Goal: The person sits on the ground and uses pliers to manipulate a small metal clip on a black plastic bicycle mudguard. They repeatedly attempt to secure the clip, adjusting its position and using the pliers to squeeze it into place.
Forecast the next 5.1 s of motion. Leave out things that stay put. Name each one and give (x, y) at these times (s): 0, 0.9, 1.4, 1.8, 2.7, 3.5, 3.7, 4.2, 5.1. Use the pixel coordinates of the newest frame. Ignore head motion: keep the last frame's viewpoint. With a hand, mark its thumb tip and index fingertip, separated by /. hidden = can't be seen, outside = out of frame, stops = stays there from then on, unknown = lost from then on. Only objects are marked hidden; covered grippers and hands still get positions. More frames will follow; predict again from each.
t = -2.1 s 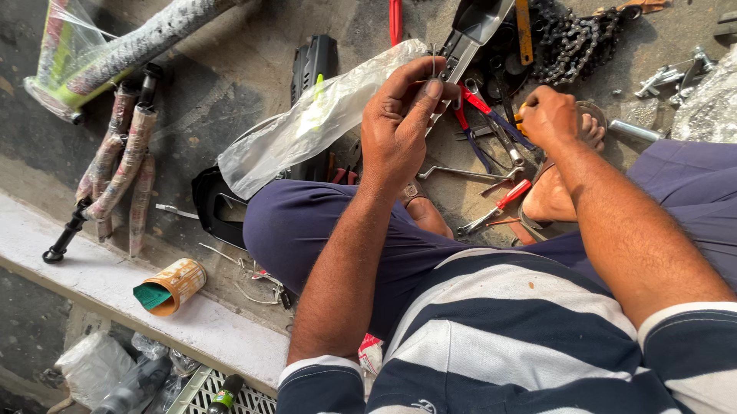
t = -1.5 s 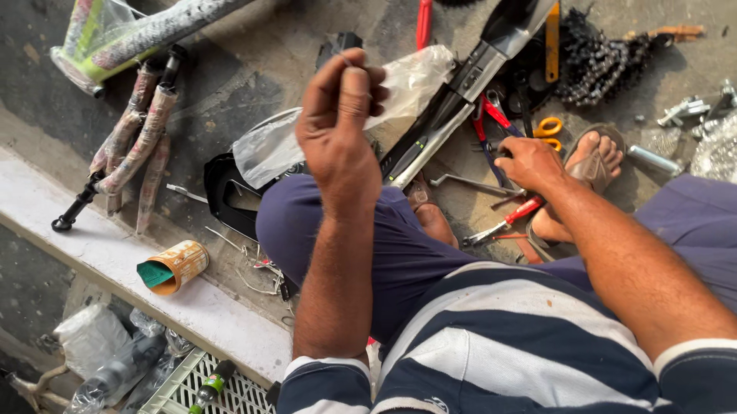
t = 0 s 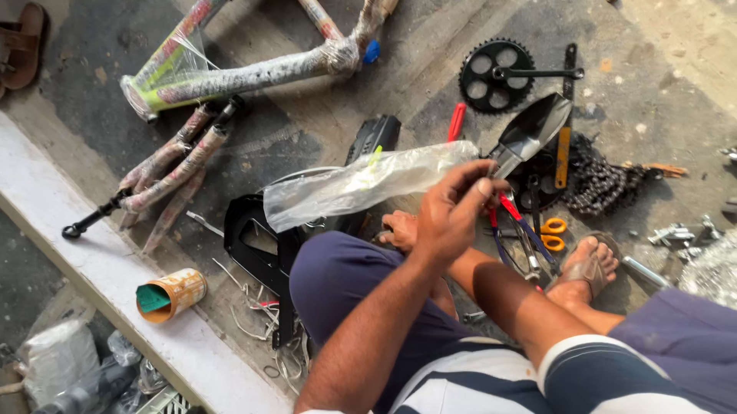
red-handled combination pliers: (383, 237) (584, 281) (564, 231) (560, 239) (556, 230) (559, 242) (593, 235) (588, 236) (544, 279)
small metal wire clip: (493, 170) (514, 174) (525, 195) (538, 199) (530, 208) (514, 193) (533, 209) (538, 214) (536, 218)
left hand: (487, 186)/(491, 169) (504, 188)/(515, 178) (517, 201)/(526, 193) (524, 211)/(529, 201) (536, 216)/(521, 211) (508, 198)/(514, 196) (526, 216)/(531, 209) (535, 225)/(538, 219) (524, 226)/(530, 218)
right hand: (380, 238)/(386, 227) (576, 301)/(562, 288) (551, 261)/(552, 245) (541, 264)/(554, 231) (554, 235)/(577, 229) (537, 258)/(535, 250) (552, 254)/(555, 241) (554, 257)/(552, 240) (537, 305)/(520, 294)

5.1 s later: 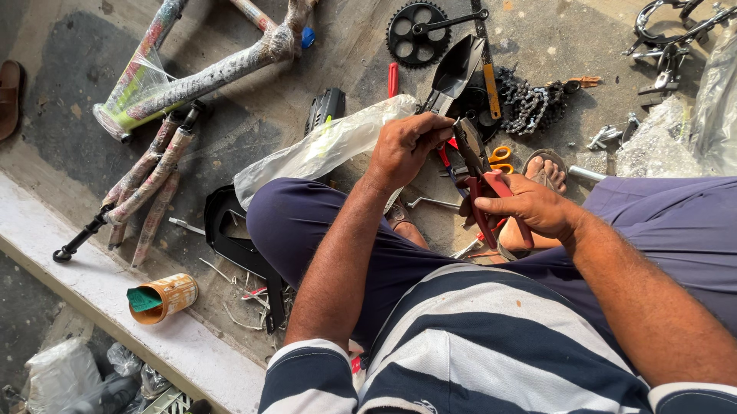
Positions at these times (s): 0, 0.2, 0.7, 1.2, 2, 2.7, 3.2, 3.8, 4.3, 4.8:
red-handled combination pliers: (480, 181) (480, 181) (480, 184) (480, 187) (480, 187) (474, 188) (484, 175) (474, 181) (454, 197) (451, 199)
small metal wire clip: (456, 122) (454, 124) (453, 130) (449, 132) (454, 135) (449, 133) (446, 123) (431, 124) (430, 132) (460, 114)
left hand: (448, 132)/(452, 124) (446, 134)/(447, 128) (446, 138)/(447, 136) (444, 139)/(442, 137) (444, 138)/(450, 137) (449, 139)/(448, 139) (438, 128)/(442, 128) (429, 129)/(432, 114) (430, 137)/(428, 125) (462, 137)/(456, 128)
right hand: (477, 204)/(465, 203) (477, 203)/(465, 203) (481, 205)/(467, 212) (475, 214)/(467, 208) (476, 212)/(465, 209) (469, 219)/(468, 211) (474, 197)/(465, 190) (460, 200)/(466, 195) (445, 210)/(461, 201) (467, 123)/(460, 121)

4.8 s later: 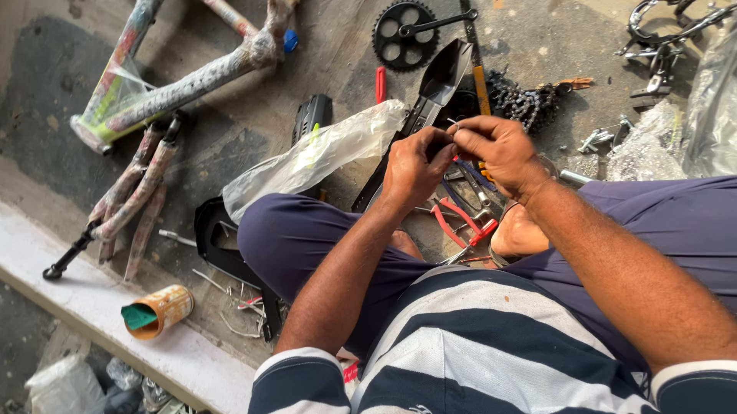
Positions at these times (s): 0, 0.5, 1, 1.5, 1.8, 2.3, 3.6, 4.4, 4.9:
red-handled combination pliers: (450, 212) (450, 212) (441, 221) (453, 194) (476, 171) (476, 168) (483, 158) (476, 165) (464, 173)
small metal wire clip: (454, 124) (451, 143) (424, 126) (410, 109) (413, 94) (443, 105) (455, 120) (434, 135) hidden
left hand: (457, 148)/(450, 139) (445, 141)/(445, 131) (414, 128)/(416, 121) (402, 114)/(405, 113) (403, 104)/(409, 104) (425, 112)/(433, 114) (447, 124)/(446, 129) (454, 143)/(441, 121) (445, 166)/(437, 138)
right hand: (461, 133)/(454, 130) (456, 148)/(464, 131) (445, 244)/(450, 209) (463, 223)/(457, 194) (485, 205)/(475, 183) (490, 189)/(467, 188) (481, 186)/(474, 165) (473, 193)/(488, 161) (458, 202)/(475, 173)

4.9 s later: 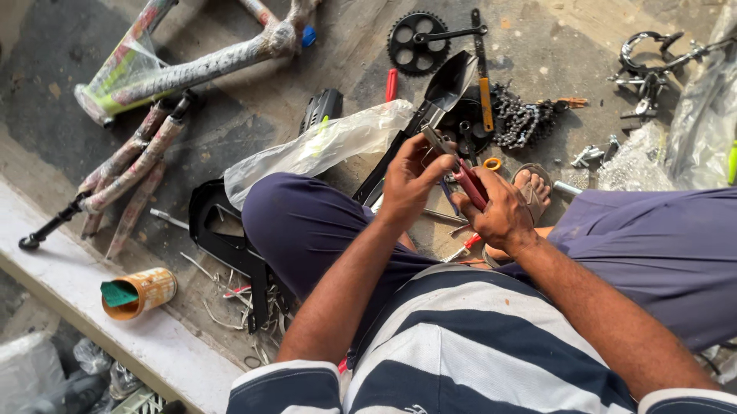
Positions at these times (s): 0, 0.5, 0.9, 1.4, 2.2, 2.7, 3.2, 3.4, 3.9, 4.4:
red-handled combination pliers: (462, 171) (455, 172) (454, 163) (429, 188) (439, 172) (463, 173) (463, 175) (459, 177) (458, 175) (444, 210)
left hand: (447, 161)/(441, 137) (442, 159)/(440, 143) (470, 185)/(462, 177) (452, 196)/(449, 200) (416, 150)/(412, 143) (421, 148)/(422, 138) (425, 147)/(426, 139) (438, 148)/(426, 149) (417, 141)/(425, 139) (414, 149)/(420, 141)
right hand: (452, 198)/(470, 175) (463, 200)/(475, 170) (450, 191)/(454, 200) (429, 208)/(431, 223) (435, 194)/(444, 189) (467, 200)/(465, 177) (461, 201)/(472, 182) (459, 200)/(470, 182) (457, 205)/(459, 188) (446, 228)/(458, 233)

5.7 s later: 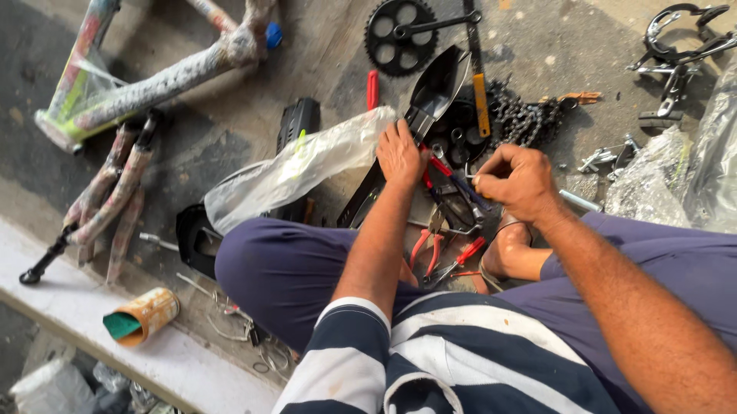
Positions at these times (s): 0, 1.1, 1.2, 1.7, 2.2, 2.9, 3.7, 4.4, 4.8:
small metal wire clip: (469, 174) (465, 172) (454, 178) (466, 169) (467, 170) hidden hidden (459, 161) (459, 160)
black plastic mudguard: (415, 127) (399, 143) (406, 147) (436, 156) (438, 152) (451, 145) (443, 157) stops
long clear plastic bag: (299, 168) (329, 140) (318, 137) (309, 131) stops
left hand: (427, 153)/(403, 124) (414, 171)/(404, 130) (423, 176)/(416, 134) (442, 192)/(439, 140) (448, 180)/(447, 151) (453, 184)/(457, 160) (460, 193)/(461, 166) (445, 172)/(456, 162) (442, 169)/(453, 159)
right hand: (478, 177)/(482, 174) (477, 182)/(472, 169) (471, 188)/(464, 173) (479, 173)/(492, 168) (476, 178)/(481, 157) (467, 184)/(483, 159) (468, 177)/(473, 168) (464, 175)/(479, 160) (462, 174)/(477, 160)

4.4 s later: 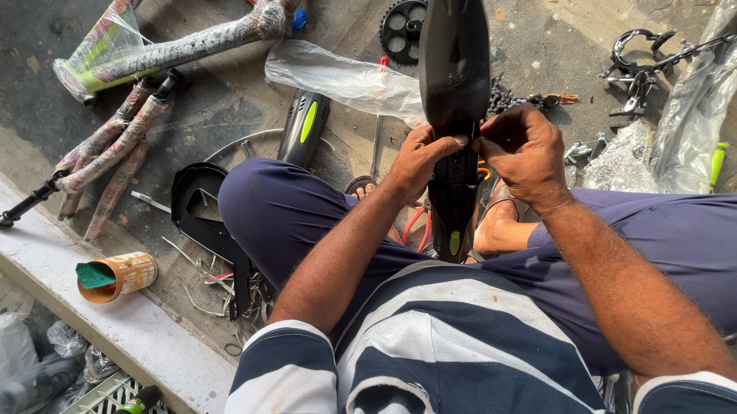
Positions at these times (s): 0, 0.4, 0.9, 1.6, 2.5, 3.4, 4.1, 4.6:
black plastic mudguard: (455, 131) (453, 131) (453, 130) (452, 130) (451, 128) (455, 128) (453, 129) (449, 116)
left hand: (460, 139)/(468, 137) (457, 138)/(465, 135) (456, 134)/(466, 131) (456, 138)/(463, 130) (459, 140)/(462, 135) (459, 139)/(463, 136) (457, 138)/(463, 134) (452, 131)/(450, 129)
right hand: (477, 143)/(492, 129) (475, 142)/(490, 130) (474, 138)/(486, 124) (473, 139)/(479, 124) (475, 142)/(475, 127) (472, 138)/(477, 133) (471, 134)/(477, 133) (484, 135)/(485, 130)

